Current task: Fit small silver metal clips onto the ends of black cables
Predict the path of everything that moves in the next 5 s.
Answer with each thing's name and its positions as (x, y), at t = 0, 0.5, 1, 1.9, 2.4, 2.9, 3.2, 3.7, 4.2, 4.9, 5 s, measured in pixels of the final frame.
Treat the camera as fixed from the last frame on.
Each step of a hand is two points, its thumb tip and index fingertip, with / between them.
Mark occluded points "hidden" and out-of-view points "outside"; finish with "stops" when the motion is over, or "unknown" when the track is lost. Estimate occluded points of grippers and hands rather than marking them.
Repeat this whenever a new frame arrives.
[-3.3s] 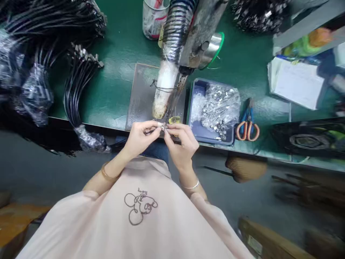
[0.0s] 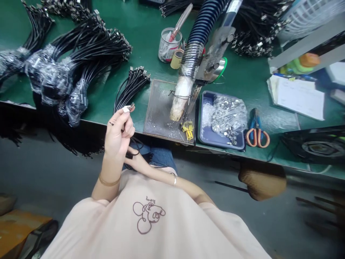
plastic-wrapped bundle of black cables: (123, 97) (111, 135) stops
single black cable: (121, 117) (137, 123) (162, 134) (169, 135) (170, 133) (170, 131) (170, 131) (170, 131) (168, 132) (172, 144) (171, 144)
left hand: (132, 106)/(133, 109) (151, 119)/(150, 120) (179, 133)/(172, 137) (186, 135)/(177, 139) (179, 133)/(177, 136) (179, 129)/(178, 133) (180, 129)/(179, 133) (181, 130)/(178, 133) (180, 132)/(174, 139) (179, 142)/(179, 148) (181, 143)/(177, 148)
right hand: (116, 154)/(116, 150) (124, 161)/(123, 160) (188, 143)/(189, 134) (191, 137)/(191, 141) (186, 135)/(183, 137) (184, 130)/(182, 133) (185, 131)/(182, 133) (185, 134)/(183, 137) (186, 134)/(184, 138) (183, 141)/(181, 144) (184, 141)/(180, 144)

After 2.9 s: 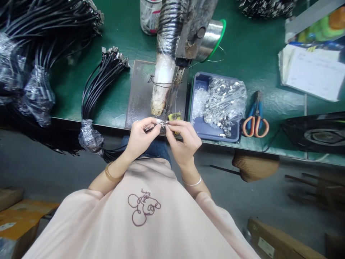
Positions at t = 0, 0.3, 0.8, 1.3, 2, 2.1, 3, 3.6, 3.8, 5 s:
single black cable: (152, 127) (152, 128) (152, 128) (149, 130) (156, 141) (155, 141) (154, 140) (153, 136) (152, 135) (155, 138)
small silver metal clip: hidden hidden hidden hidden hidden hidden hidden (203, 123) (204, 122) (167, 134)
left hand: (162, 125)/(161, 130) (162, 126)/(162, 130) (164, 127)/(161, 130) (163, 128)/(156, 136) (163, 139)/(163, 145) (165, 140)/(161, 146) (172, 144)/(165, 147) (171, 138)/(163, 139) (168, 137)/(159, 139) (163, 136)/(159, 142)
right hand: (168, 126)/(165, 130) (168, 127)/(164, 131) (168, 130)/(166, 135) (169, 130)/(167, 136) (167, 138)/(165, 141) (167, 139)/(165, 141) (192, 124)/(192, 124) (201, 119)/(202, 125) (203, 120)/(202, 124) (170, 130)/(167, 139)

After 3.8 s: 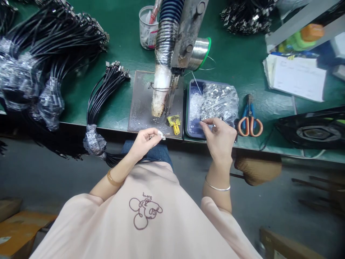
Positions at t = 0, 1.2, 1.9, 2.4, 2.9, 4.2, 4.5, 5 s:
small silver metal clip: (202, 123) (168, 135) (168, 133) (168, 134) (169, 136) (166, 137) (168, 138) (167, 133)
left hand: (169, 136)/(160, 140) (164, 137)/(160, 142) (162, 137)/(160, 144) (162, 137)/(160, 144) (162, 138)/(161, 145) (162, 139)/(159, 147) (163, 140)/(162, 145) (163, 136)/(162, 139)
right hand: (201, 121)/(200, 125) (170, 131)/(167, 139) (170, 130)/(169, 139) (170, 130)/(170, 140) (170, 131)/(170, 141) (166, 133)/(167, 143) (171, 132)/(171, 139) (176, 132)/(174, 131)

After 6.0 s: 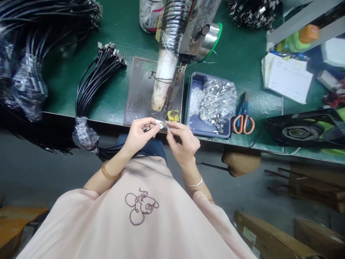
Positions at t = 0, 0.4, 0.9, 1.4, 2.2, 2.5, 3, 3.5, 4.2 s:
single black cable: (150, 127) (150, 123) (151, 122) (151, 121) (150, 141) hidden hidden hidden hidden
single black cable: hidden hidden hidden hidden hidden (137, 130) (143, 132) (149, 135) (148, 134)
small silver metal clip: hidden hidden hidden hidden hidden hidden (206, 123) (167, 134) (165, 130)
left hand: (166, 125)/(160, 129) (164, 122)/(160, 126) (162, 121)/(161, 126) (164, 122)/(161, 125) (158, 136)/(158, 146) (151, 130)/(145, 131) (157, 136)/(149, 133) (160, 135)/(154, 141) (163, 136)/(155, 135)
right hand: (168, 129)/(166, 133) (168, 125)/(167, 129) (168, 124)/(166, 128) (168, 124)/(167, 128) (229, 130)/(231, 129) (210, 118)/(214, 123) (205, 123)/(208, 125) (170, 135)/(170, 132) (167, 128)/(166, 130)

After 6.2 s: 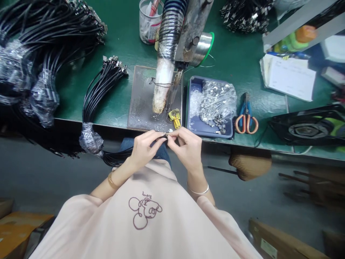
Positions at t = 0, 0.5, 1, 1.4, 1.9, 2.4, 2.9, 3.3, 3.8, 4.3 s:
single black cable: (158, 140) (158, 140) (158, 132) (155, 131) (156, 131) (155, 128) stops
small silver metal clip: hidden hidden hidden (215, 123) (172, 127) (170, 127) (167, 123) stops
left hand: (164, 137)/(167, 140) (174, 140)/(166, 148) (172, 132)/(164, 133) (171, 132)/(163, 136) (172, 132)/(163, 135) (170, 129)/(163, 132) (168, 124)/(164, 128) stops
right hand: (171, 135)/(168, 141) (192, 130)/(192, 125) (210, 123)/(211, 127) (216, 123)/(219, 126) (174, 128)/(174, 132) (176, 129)/(175, 132) (170, 128)/(169, 133) (171, 125)/(168, 130) (169, 127)/(168, 134) (169, 126)/(168, 131)

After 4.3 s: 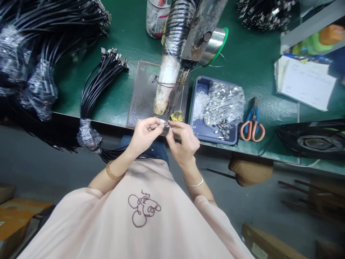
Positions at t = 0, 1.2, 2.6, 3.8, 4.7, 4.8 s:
single black cable: hidden hidden hidden (161, 163) (156, 138) (156, 139)
left hand: (170, 126)/(164, 129) (169, 127)/(163, 128) (166, 126)/(164, 129) (175, 179)/(169, 179) (167, 139)/(160, 141) (166, 139)/(160, 141)
right hand: (170, 128)/(167, 134) (169, 127)/(167, 133) (170, 127)/(169, 133) (200, 122)/(201, 127) (171, 132)/(167, 138) (170, 133)/(167, 140)

